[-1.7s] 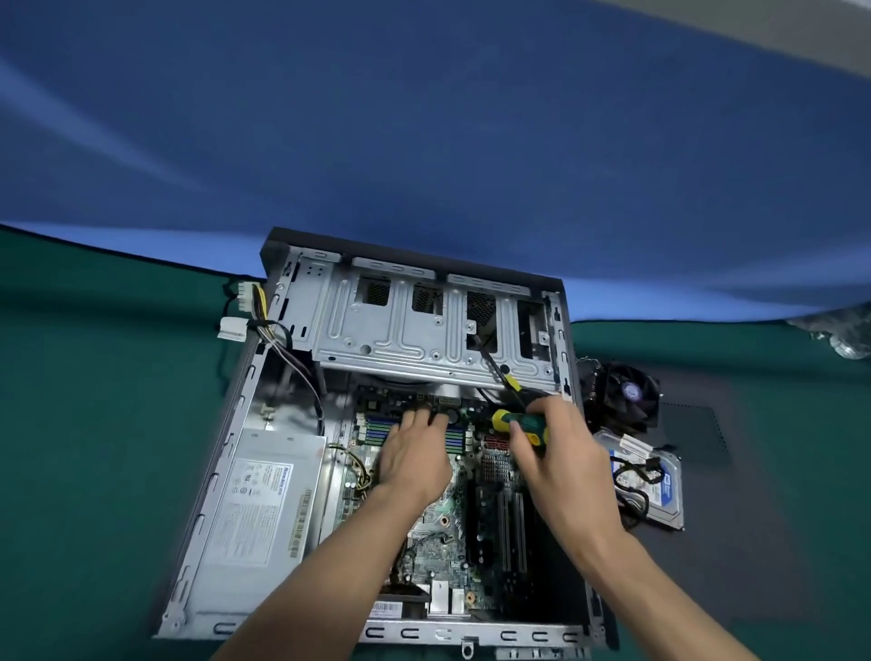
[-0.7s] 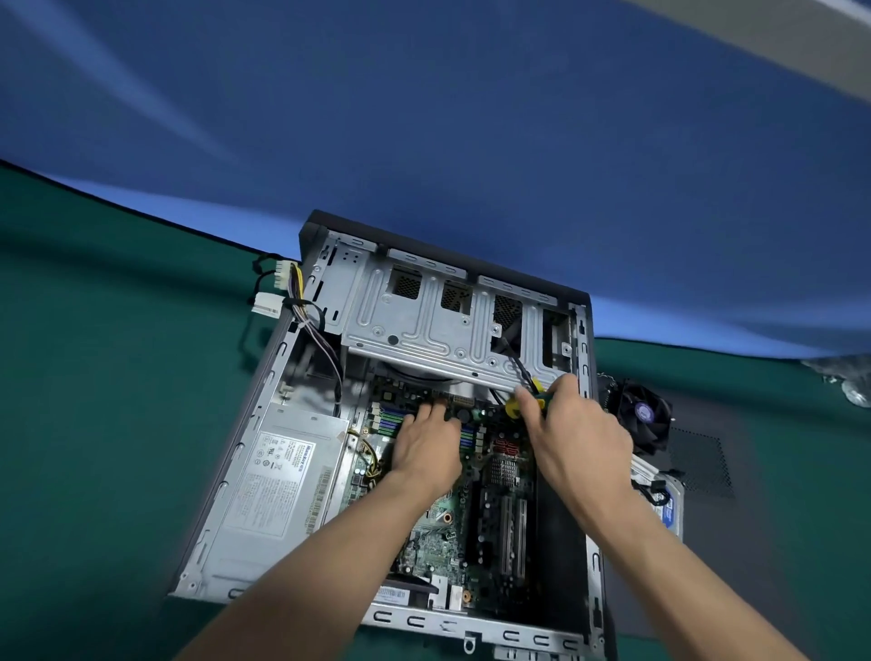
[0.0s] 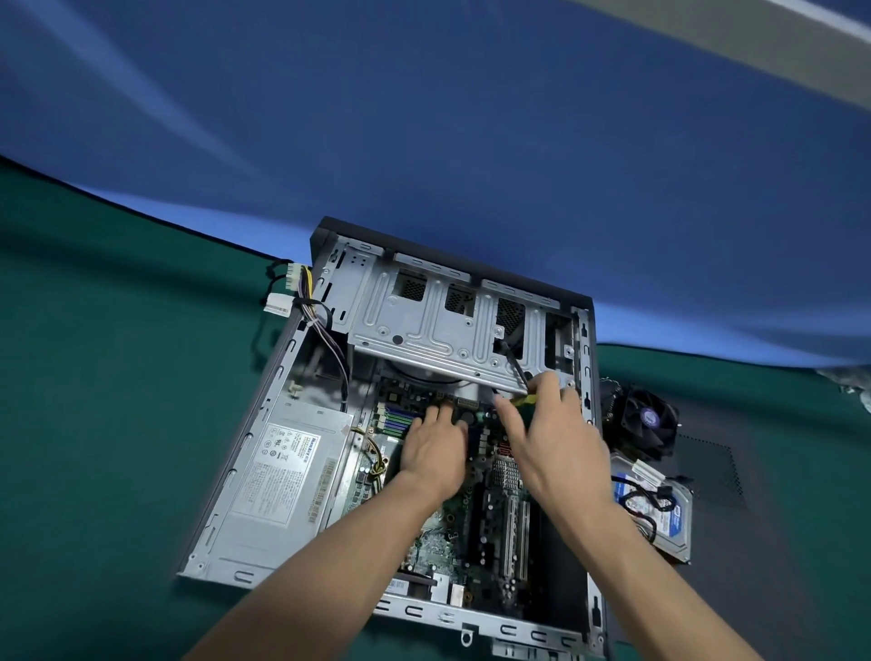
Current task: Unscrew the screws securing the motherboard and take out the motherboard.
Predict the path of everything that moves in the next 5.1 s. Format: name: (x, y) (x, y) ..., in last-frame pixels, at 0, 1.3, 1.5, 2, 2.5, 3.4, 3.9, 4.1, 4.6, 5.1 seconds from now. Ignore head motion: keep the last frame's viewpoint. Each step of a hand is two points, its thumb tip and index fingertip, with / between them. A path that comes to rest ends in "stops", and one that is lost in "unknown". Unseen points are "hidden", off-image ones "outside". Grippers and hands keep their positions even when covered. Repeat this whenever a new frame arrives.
left hand: (445, 449)/(459, 415) (456, 442)/(458, 415) (457, 441)/(459, 415) (454, 440)/(457, 413) (454, 440)/(458, 414) (453, 440)/(458, 415) (453, 438)/(457, 414) (454, 438)/(457, 413) (454, 410)/(463, 412) (459, 411)/(490, 391)
right hand: (509, 393)/(534, 393) (525, 398)/(538, 399) (525, 401)/(539, 394) (537, 396)/(544, 391) (538, 404)/(538, 393) (537, 390)/(539, 391) (541, 392)/(549, 385) (533, 395)/(546, 389) (536, 396)/(550, 387) (537, 405)/(547, 393)

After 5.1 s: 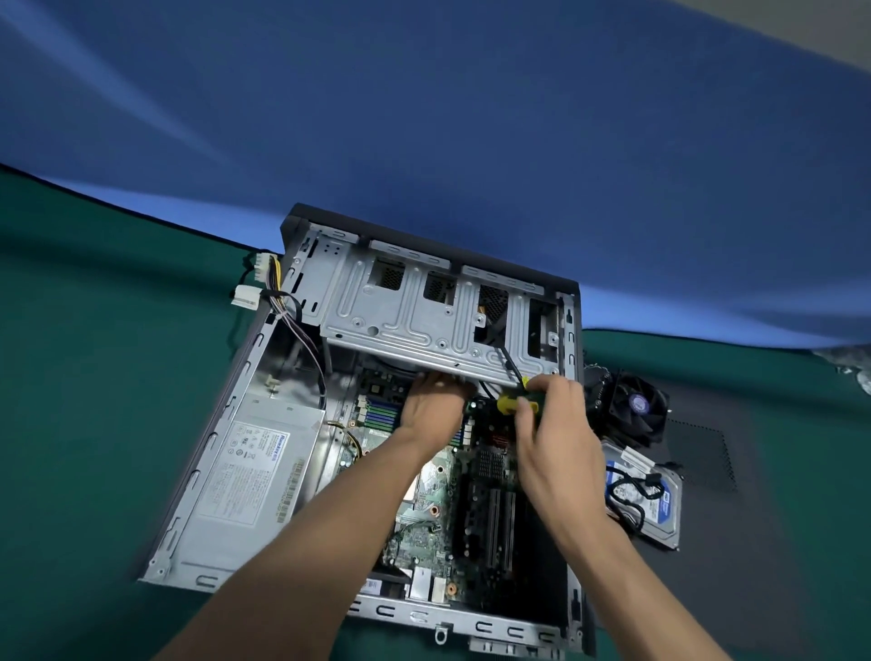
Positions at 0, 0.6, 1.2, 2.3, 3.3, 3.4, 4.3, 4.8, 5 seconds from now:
yellow and green screwdriver: (508, 403) (518, 408) (535, 432) (511, 470) (712, 514) (701, 508) (551, 435) (641, 449) (652, 449)
left hand: (443, 402)/(476, 381) (457, 393)/(464, 392) (474, 366)/(496, 343) (458, 415)/(458, 411) (665, 517)/(657, 514) (633, 481)/(624, 491) (582, 429)/(583, 462) (591, 460)/(627, 407) (591, 436)/(610, 428)
right hand: (517, 396)/(528, 384) (535, 410)/(542, 386) (548, 437)/(556, 415) (499, 472)/(519, 502) (660, 516)/(669, 524) (655, 509)/(664, 519) (549, 447)/(545, 449) (627, 464)/(633, 473) (634, 470)/(652, 483)

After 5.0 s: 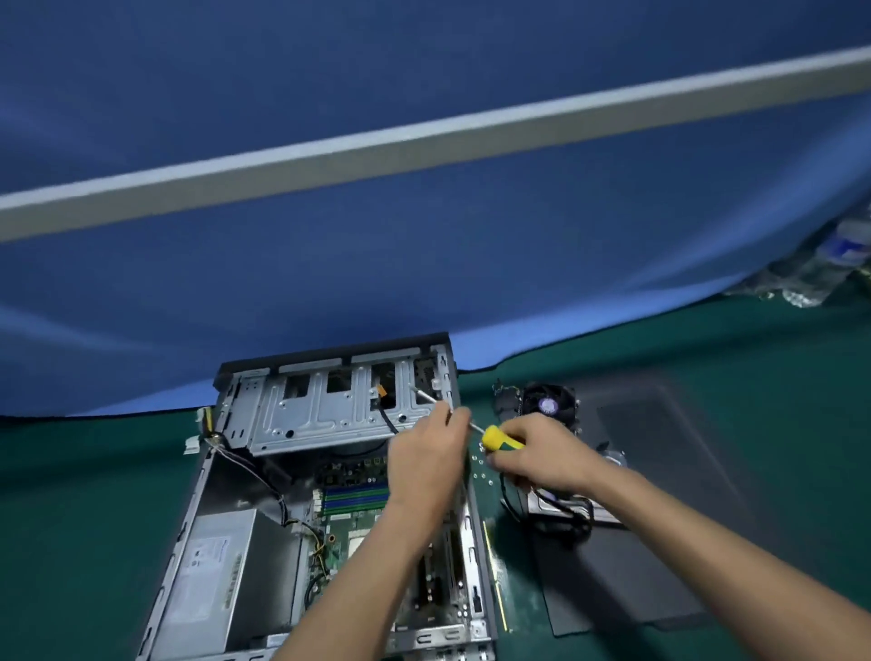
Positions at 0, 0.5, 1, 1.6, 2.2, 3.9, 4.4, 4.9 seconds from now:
yellow and green screwdriver: (495, 439) (351, 435) (322, 460) (297, 467) (285, 465) stops
left hand: (453, 448)/(455, 435) (347, 447)/(350, 432) (329, 500)/(318, 478) (327, 516)/(310, 479) (343, 513)/(329, 482) unknown
right hand: (489, 461)/(502, 467) (358, 409)/(379, 413) (322, 447)/(343, 446) (293, 456)/(315, 447) (273, 437)/(317, 441) (285, 454)/(305, 446) (288, 454)/(293, 441) (294, 455)/(295, 446)

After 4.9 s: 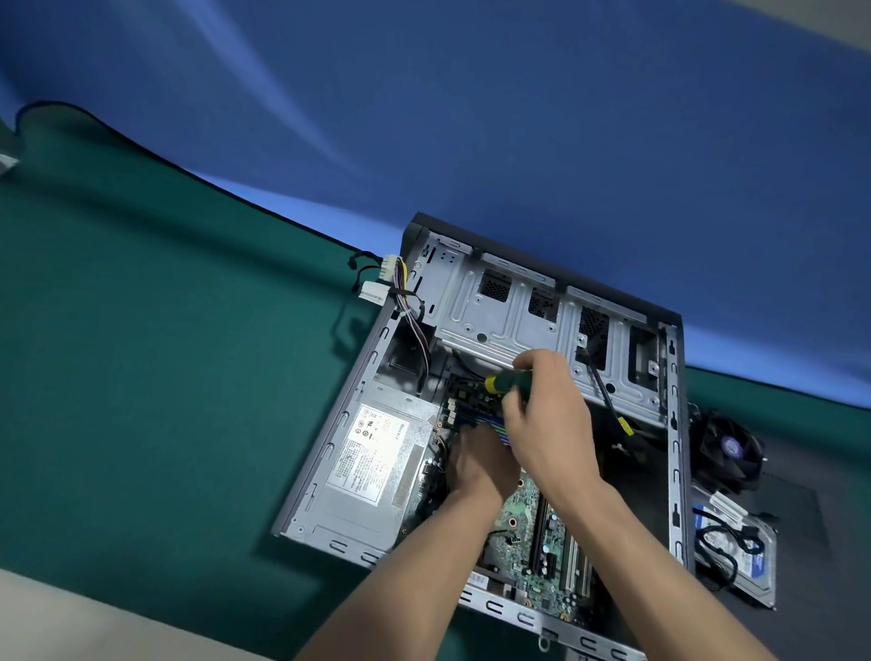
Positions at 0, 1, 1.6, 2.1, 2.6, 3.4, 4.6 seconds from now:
yellow and green screwdriver: (495, 384) (490, 386) (492, 385) (500, 385) (497, 379) (545, 464) (802, 531)
left hand: (500, 443)/(499, 448) (467, 403)/(453, 386) (452, 382)/(444, 377) (452, 397)/(448, 393) (450, 390)/(435, 385) (477, 394)/(480, 404) (775, 513)/(783, 534)
right hand: (511, 377)/(513, 366) (499, 378)/(499, 374) (492, 386)/(501, 371) (510, 386)/(522, 364) (508, 382)/(518, 354) (544, 484)/(575, 458) (774, 528)/(772, 534)

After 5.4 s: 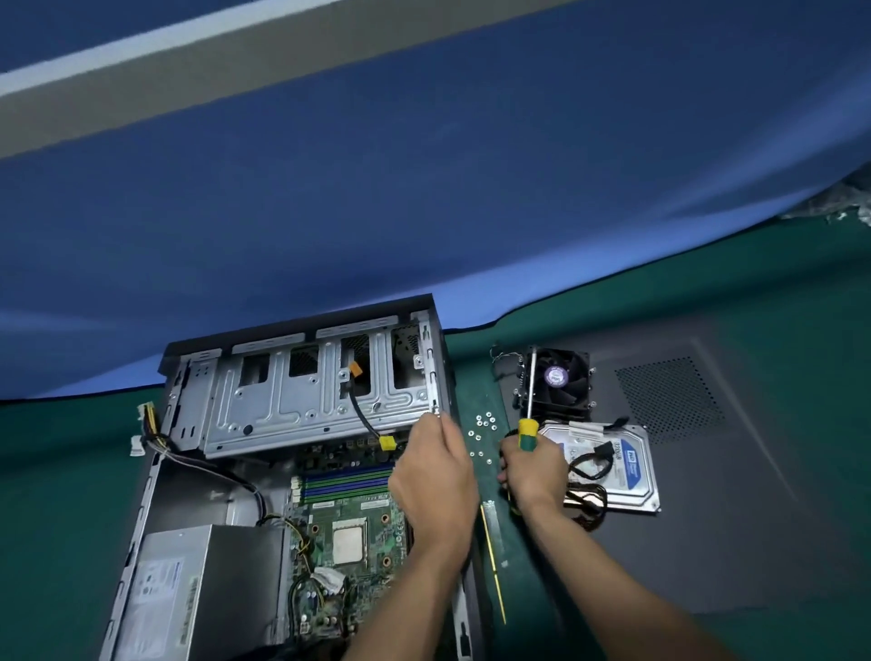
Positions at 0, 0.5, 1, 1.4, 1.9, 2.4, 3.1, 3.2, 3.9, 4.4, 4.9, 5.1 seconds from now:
yellow and green screwdriver: (528, 428) (506, 423) (481, 440) (346, 487) (272, 514) (243, 523) (228, 506) (228, 501) (215, 516) (214, 508) stops
left hand: (439, 415)/(448, 451) (441, 419)/(446, 446) (470, 455)/(467, 417) (344, 478)/(344, 470) (311, 540)/(306, 526) (303, 579)/(303, 531) (307, 562)/(310, 557) (308, 560)/(310, 557) (316, 560)/(313, 541) (315, 560)/(316, 561) (312, 556)/(312, 543) (317, 551)/(320, 542)
right hand: (508, 442)/(503, 454) (495, 434)/(499, 447) (465, 446)/(478, 475) (375, 460)/(393, 462) (291, 486)/(294, 496) (251, 499)/(254, 501) (189, 451)/(242, 451) (201, 450)/(235, 446) (177, 473)/(231, 464) (190, 485)/(203, 465) (184, 469)/(221, 450) (187, 480)/(210, 453)

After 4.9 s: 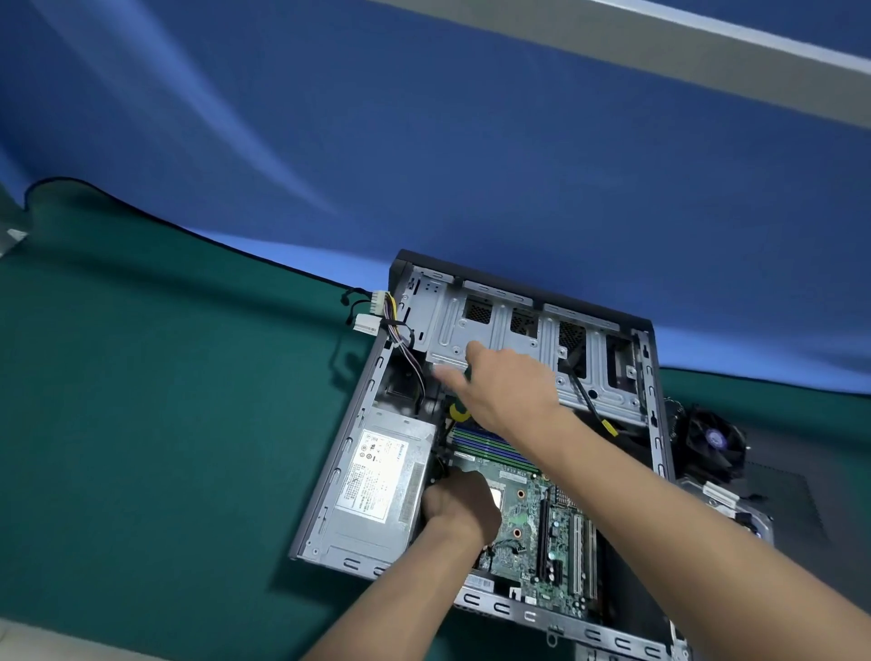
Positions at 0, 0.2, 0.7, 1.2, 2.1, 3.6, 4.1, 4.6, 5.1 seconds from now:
yellow and green screwdriver: (459, 412) (452, 415) (453, 404) (446, 398) (453, 408) (455, 411) (456, 410) (473, 409) (473, 405)
left hand: (474, 496)/(460, 485) (483, 494)/(471, 488) (476, 489)/(460, 482) (471, 483)/(458, 479) (473, 475)/(448, 466) (475, 469)/(459, 470) (471, 469)/(457, 461) (449, 451)/(439, 447) (440, 449)/(439, 449)
right hand: (445, 366)/(475, 365) (441, 376)/(454, 363) (450, 374)/(455, 355) (432, 371)/(437, 348) (451, 375)/(454, 359) (445, 361)/(456, 367) (444, 372)/(462, 367) (469, 385)/(474, 369) (465, 390)/(466, 367)

